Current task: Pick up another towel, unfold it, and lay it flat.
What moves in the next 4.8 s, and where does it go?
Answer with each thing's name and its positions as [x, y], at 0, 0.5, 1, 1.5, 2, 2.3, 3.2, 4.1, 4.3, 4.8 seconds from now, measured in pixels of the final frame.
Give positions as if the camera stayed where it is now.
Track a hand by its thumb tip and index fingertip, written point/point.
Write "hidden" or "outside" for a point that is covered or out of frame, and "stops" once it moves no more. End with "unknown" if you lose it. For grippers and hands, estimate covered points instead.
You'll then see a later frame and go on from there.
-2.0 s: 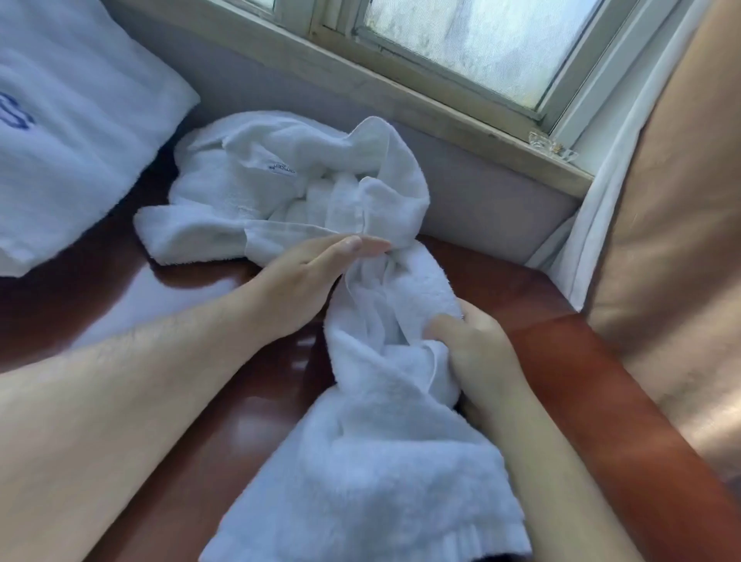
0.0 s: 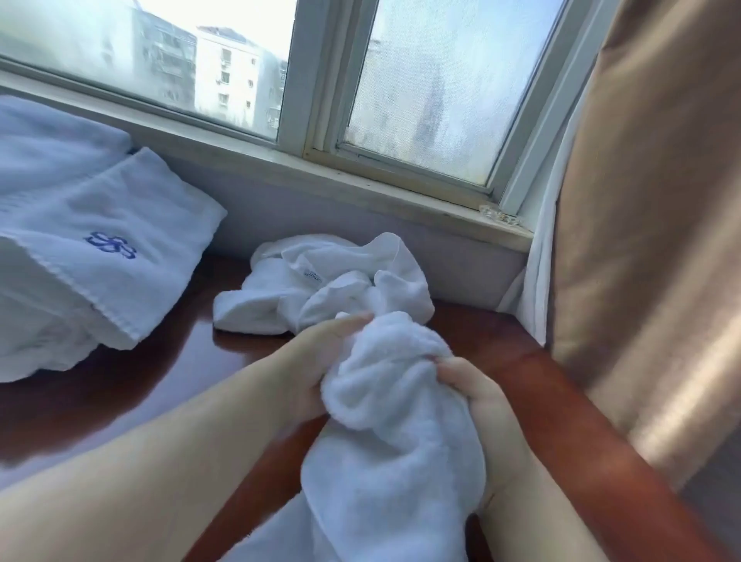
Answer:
white towel with purple embroidered logo: hidden hidden [363, 453] [341, 446] [292, 482] [249, 428] [271, 407] [282, 495] [282, 489] [282, 470]

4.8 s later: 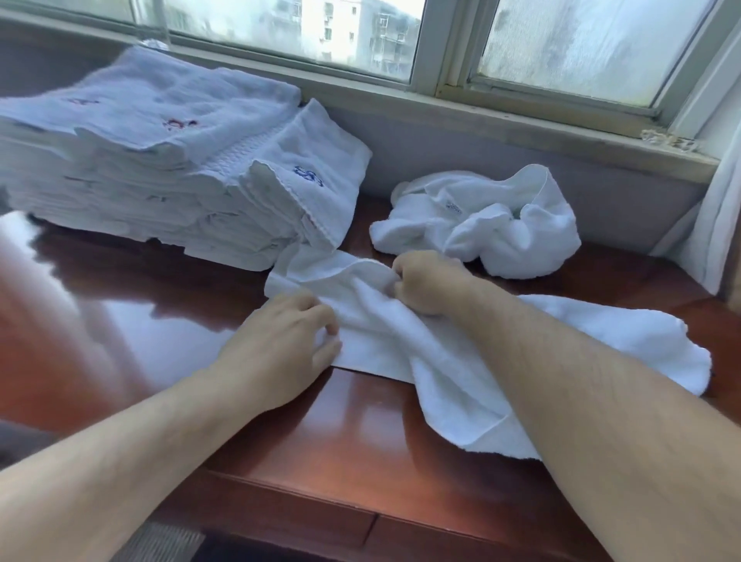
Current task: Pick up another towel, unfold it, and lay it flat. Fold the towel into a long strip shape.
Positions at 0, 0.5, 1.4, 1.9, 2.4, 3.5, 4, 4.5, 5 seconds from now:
white towel with purple embroidered logo: [446, 353] [420, 367] [412, 377] [440, 405] [423, 387] [486, 400] [477, 406] [447, 395] [451, 398]
left hand: [342, 335]/[336, 330] [334, 353]/[346, 316] [341, 299]/[353, 284] [575, 394]/[557, 356] [510, 345]/[511, 343] [533, 337]/[503, 314] [526, 333]/[503, 303] [452, 312]/[449, 287] [575, 364]/[570, 325]
right hand: [390, 281]/[400, 288] [360, 268]/[388, 287] [499, 278]/[491, 286] [661, 421]/[687, 456] [650, 395]/[701, 414] [697, 393]/[713, 381] [605, 343]/[588, 341] [627, 329]/[637, 351] [615, 331]/[641, 321]

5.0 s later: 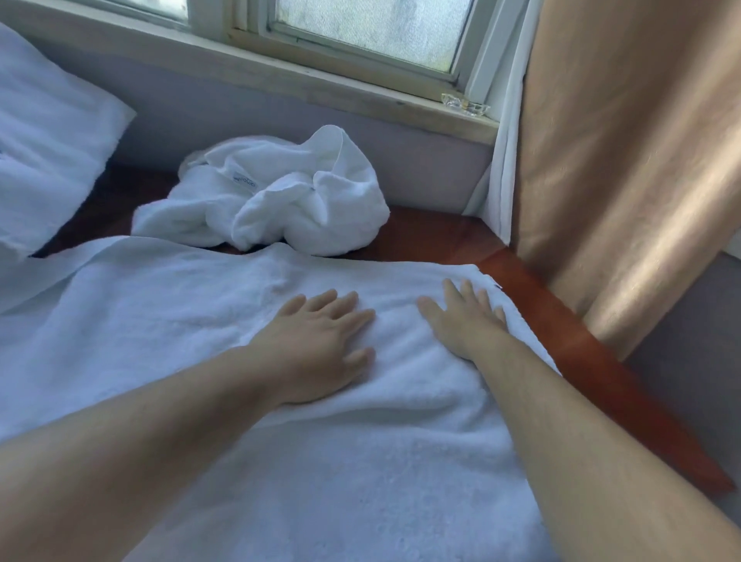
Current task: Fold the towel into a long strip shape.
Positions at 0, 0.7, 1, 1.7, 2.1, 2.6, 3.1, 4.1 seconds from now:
white towel with purple embroidered logo: [261, 411] [255, 408] [269, 431] [265, 391] [261, 419] [245, 432] [263, 397] [172, 456]
left hand: [374, 345]/[375, 301] [279, 336]/[282, 320] [283, 374]/[285, 324] [252, 290]/[273, 268] [220, 324]/[241, 306] [119, 378]/[126, 313] [91, 279]/[91, 264] outside
right hand: [422, 297]/[448, 281] [355, 308]/[372, 292] [394, 342]/[404, 324] [315, 315]/[339, 287] [317, 350]/[350, 315] [198, 368]/[226, 315] [223, 296]/[224, 312] [161, 291]/[134, 298]

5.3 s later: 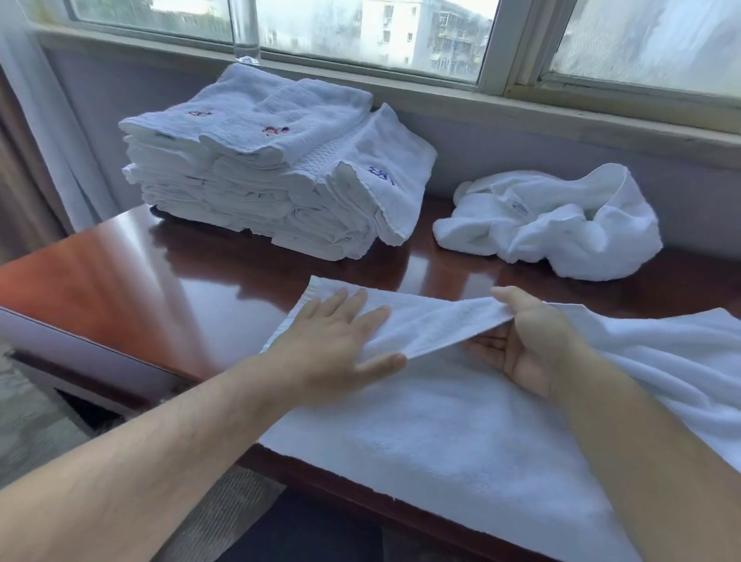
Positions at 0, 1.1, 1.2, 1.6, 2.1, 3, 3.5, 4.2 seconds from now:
white towel with purple embroidered logo: [515, 417] [533, 411] [530, 412] [526, 419] [517, 417] [538, 432] [550, 432] [555, 431]
left hand: [400, 358]/[386, 302] [524, 356]/[526, 294] [511, 346]/[511, 312] [505, 341]/[534, 326] [509, 353]/[546, 328] [697, 411]/[709, 343] [718, 400]/[726, 369] [687, 377]/[674, 343]
right hand: [482, 292]/[466, 308] [587, 306]/[580, 332] [605, 307]/[602, 337] [616, 321]/[610, 332] [721, 351]/[736, 368] outside outside outside

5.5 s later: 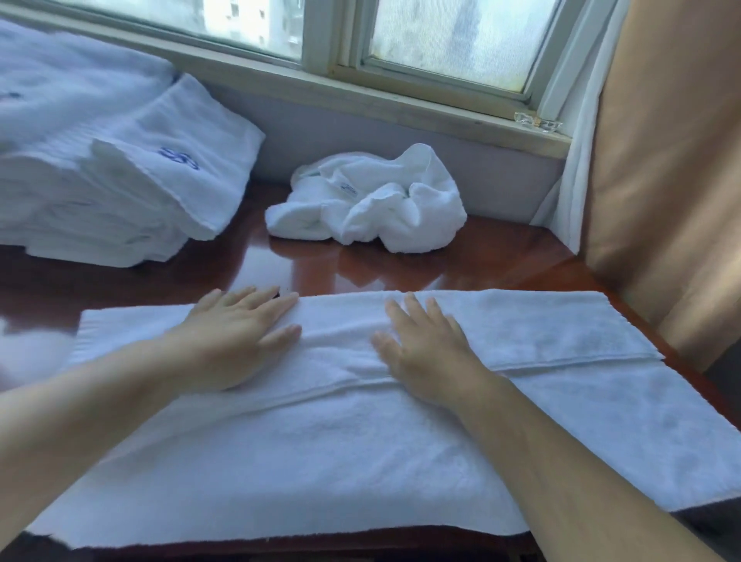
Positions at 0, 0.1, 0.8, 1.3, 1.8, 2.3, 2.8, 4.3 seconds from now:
white towel with purple embroidered logo: [370, 400] [372, 399] [358, 394] [357, 392] [355, 384] [360, 384] [358, 385] [349, 383]
left hand: [296, 324]/[299, 292] [275, 325]/[286, 292] [100, 314]/[62, 352] [151, 281]/[109, 313] [130, 300]/[110, 256] [187, 310]/[198, 305] [166, 296]/[182, 274] [128, 262]/[126, 229]
right hand: [378, 333]/[389, 299] [376, 332]/[390, 300] [182, 366]/[193, 338] [170, 374]/[184, 325] [186, 382]/[201, 311] [214, 367]/[223, 367] [213, 348]/[221, 351] [254, 347]/[232, 336]

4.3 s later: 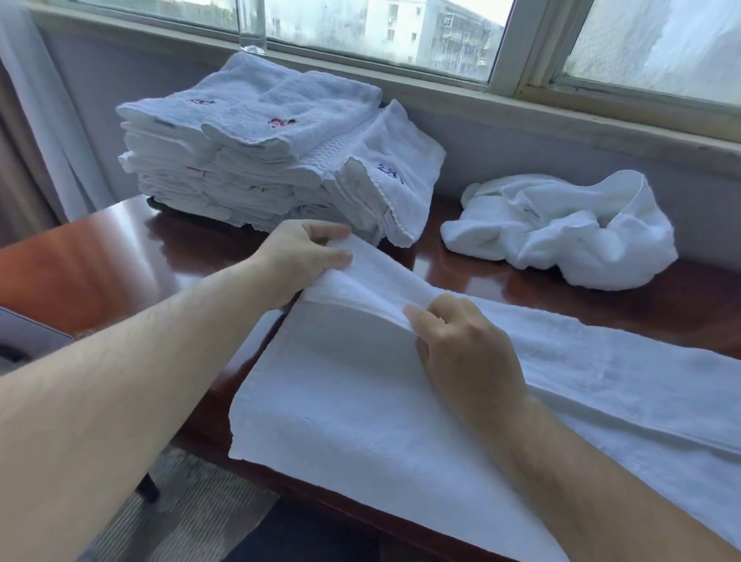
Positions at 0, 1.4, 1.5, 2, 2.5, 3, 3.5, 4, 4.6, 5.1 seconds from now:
white towel with purple embroidered logo: [538, 417] [548, 415] [545, 414] [548, 413] [554, 420] [544, 408] [566, 459] [595, 428] [546, 365] [535, 356]
left hand: [351, 258]/[350, 231] [418, 295]/[414, 292] [411, 292]/[408, 292] [416, 263]/[411, 270] [398, 302]/[400, 272] [366, 316]/[369, 287] [331, 425]/[329, 397] [306, 362]/[326, 351] [341, 261]/[351, 253] [379, 272]/[385, 259]
right hand: [441, 354]/[424, 340] [484, 307]/[491, 314] [487, 301]/[494, 310] [449, 326]/[450, 293] [442, 330]/[461, 293] [437, 339]/[444, 309] [356, 530]/[369, 443] [465, 424]/[414, 369] [445, 296]/[466, 315] [431, 288]/[451, 299]

